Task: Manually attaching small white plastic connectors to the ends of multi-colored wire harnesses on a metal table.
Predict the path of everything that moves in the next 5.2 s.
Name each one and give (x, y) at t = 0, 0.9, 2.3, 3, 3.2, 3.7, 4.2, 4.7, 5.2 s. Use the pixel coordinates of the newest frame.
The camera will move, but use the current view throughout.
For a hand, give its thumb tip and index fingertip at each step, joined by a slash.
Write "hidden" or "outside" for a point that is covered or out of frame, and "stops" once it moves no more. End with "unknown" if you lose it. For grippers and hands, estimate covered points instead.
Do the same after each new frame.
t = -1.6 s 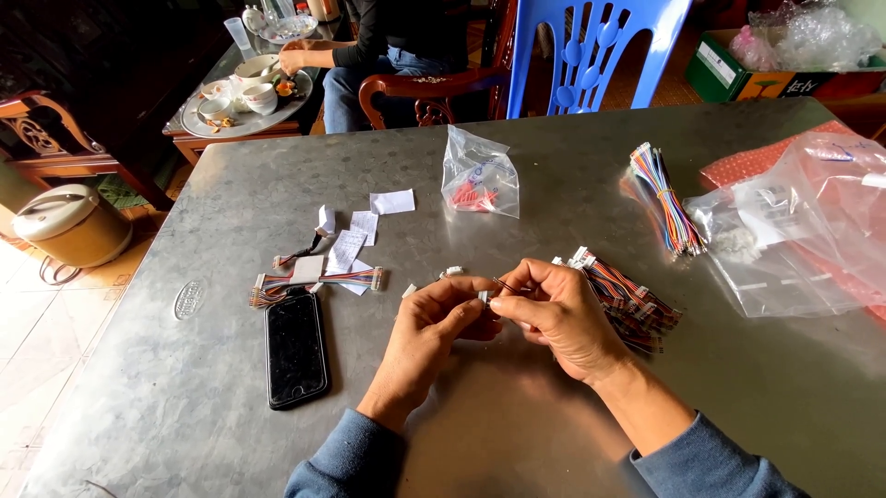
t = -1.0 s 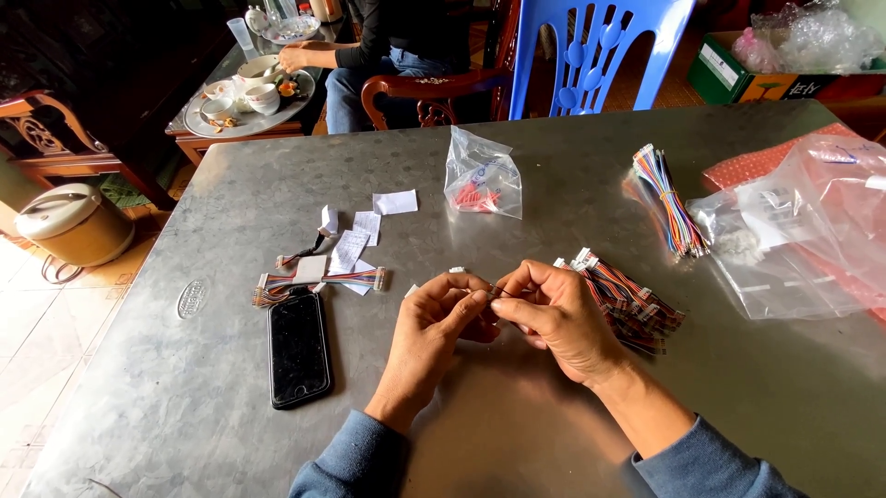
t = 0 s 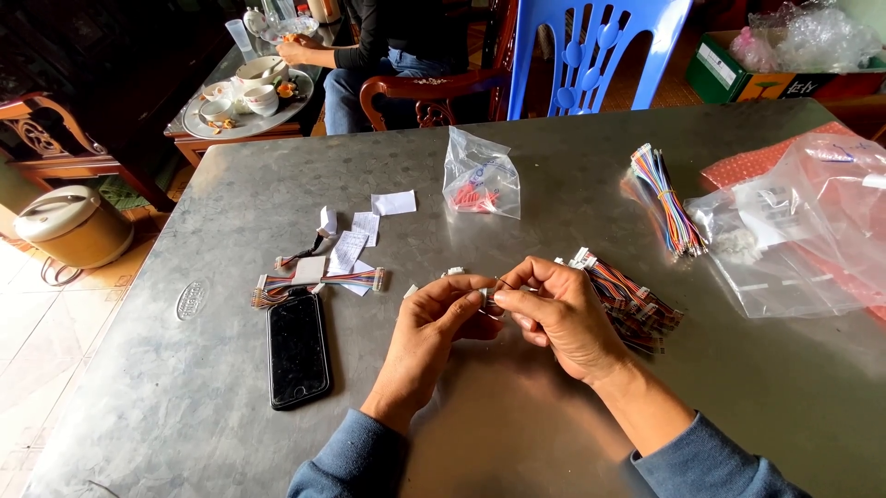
multi-colored wire harness: (496, 300) (497, 299) (461, 295) (486, 266) (504, 254) (570, 278) hidden hidden hidden
multi-colored wire harness: hidden hidden hidden (470, 325) (470, 325) (463, 319) (490, 263) (508, 269) (502, 270)
left hand: (480, 293)/(492, 282) (486, 297)/(494, 289) (439, 309)/(446, 295) (425, 306)/(428, 302) (430, 305)/(427, 295) (443, 314)/(439, 296) (489, 309)/(484, 293) (507, 320)/(484, 313) (482, 299)/(490, 309)
right hand: (496, 299)/(506, 301) (500, 308)/(509, 309) (483, 317)/(465, 273) (521, 268)/(509, 251) (527, 270)/(527, 266) (488, 336)/(491, 331) (493, 287)/(500, 295) (487, 293)/(509, 307) (486, 293)/(493, 307)

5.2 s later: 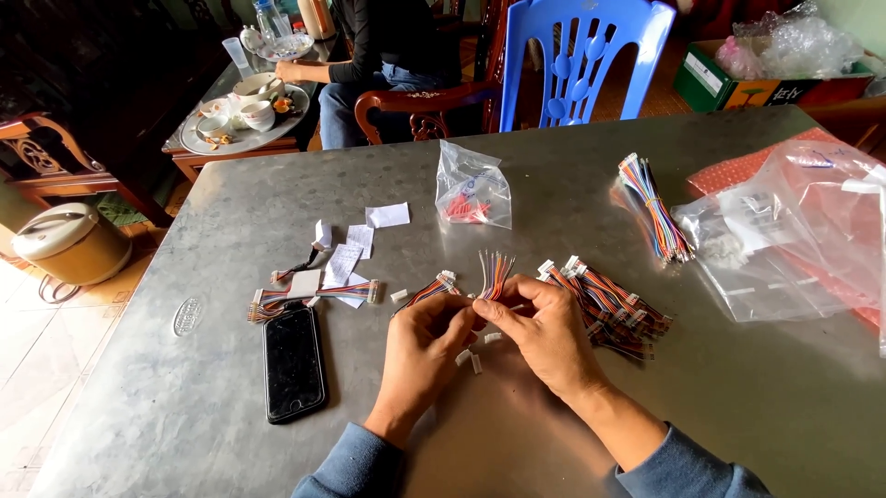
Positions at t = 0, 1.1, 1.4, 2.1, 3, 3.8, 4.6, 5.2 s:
multi-colored wire harness: (493, 279) (519, 279) (524, 281) (511, 297) (503, 295) stops
small white plastic connector: (491, 336) (465, 302) (471, 300) (466, 296) (471, 299) stops
left hand: (473, 309)/(482, 318) (459, 305)/(459, 297) (466, 293)/(468, 290) (461, 298)/(470, 283) (471, 304)/(474, 290) stops
right hand: (476, 303)/(484, 316) (499, 301)/(500, 297) (491, 299)/(495, 293) (479, 310)/(489, 308) (482, 307)/(489, 306) (479, 315)/(485, 312) (488, 312)/(498, 311) (491, 317)/(501, 316)

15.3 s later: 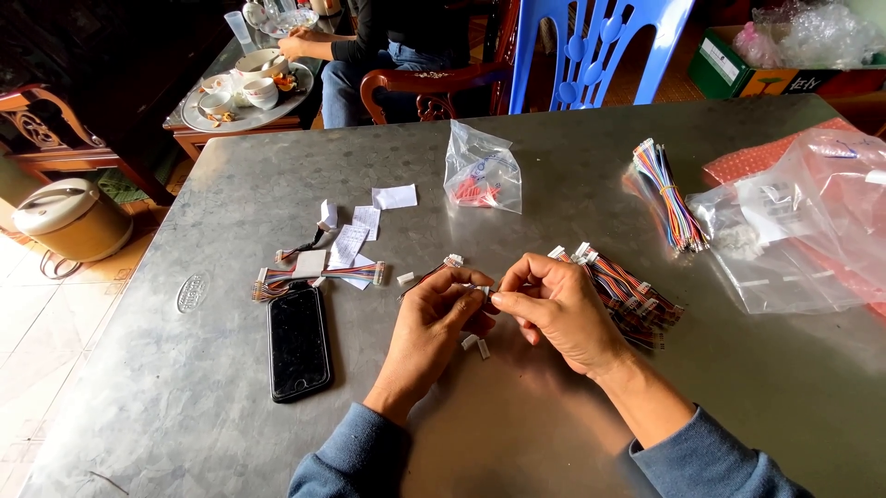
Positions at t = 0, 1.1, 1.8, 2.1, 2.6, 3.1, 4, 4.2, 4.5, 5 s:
multi-colored wire harness: (490, 295) (463, 287) (482, 271) (564, 286) hidden hidden hidden hidden hidden hidden
multi-colored wire harness: hidden hidden hidden (463, 323) (488, 253) (474, 260) (519, 263) (518, 268) (517, 274) (507, 281)
small white plastic connector: (469, 342) (469, 342) (469, 342) (469, 342) (469, 342) (469, 342) (492, 316) (489, 307) (483, 290) (488, 288)
left hand: (483, 293)/(491, 282) (445, 316)/(448, 300) (432, 313)/(434, 298) (428, 313)/(427, 294) (429, 315)/(434, 283) (489, 296)/(480, 300) (482, 328)/(475, 317) (471, 312)/(467, 301) (479, 298)/(483, 283) (481, 283)/(485, 284)
right hand: (491, 303)/(502, 302) (497, 307)/(474, 281) (508, 278)/(505, 280) (480, 326)/(475, 333) (508, 277)/(498, 282) (486, 286)/(486, 286) (505, 271)/(507, 280) (504, 282)/(505, 285) (501, 289)/(505, 292) (489, 300)/(494, 300)

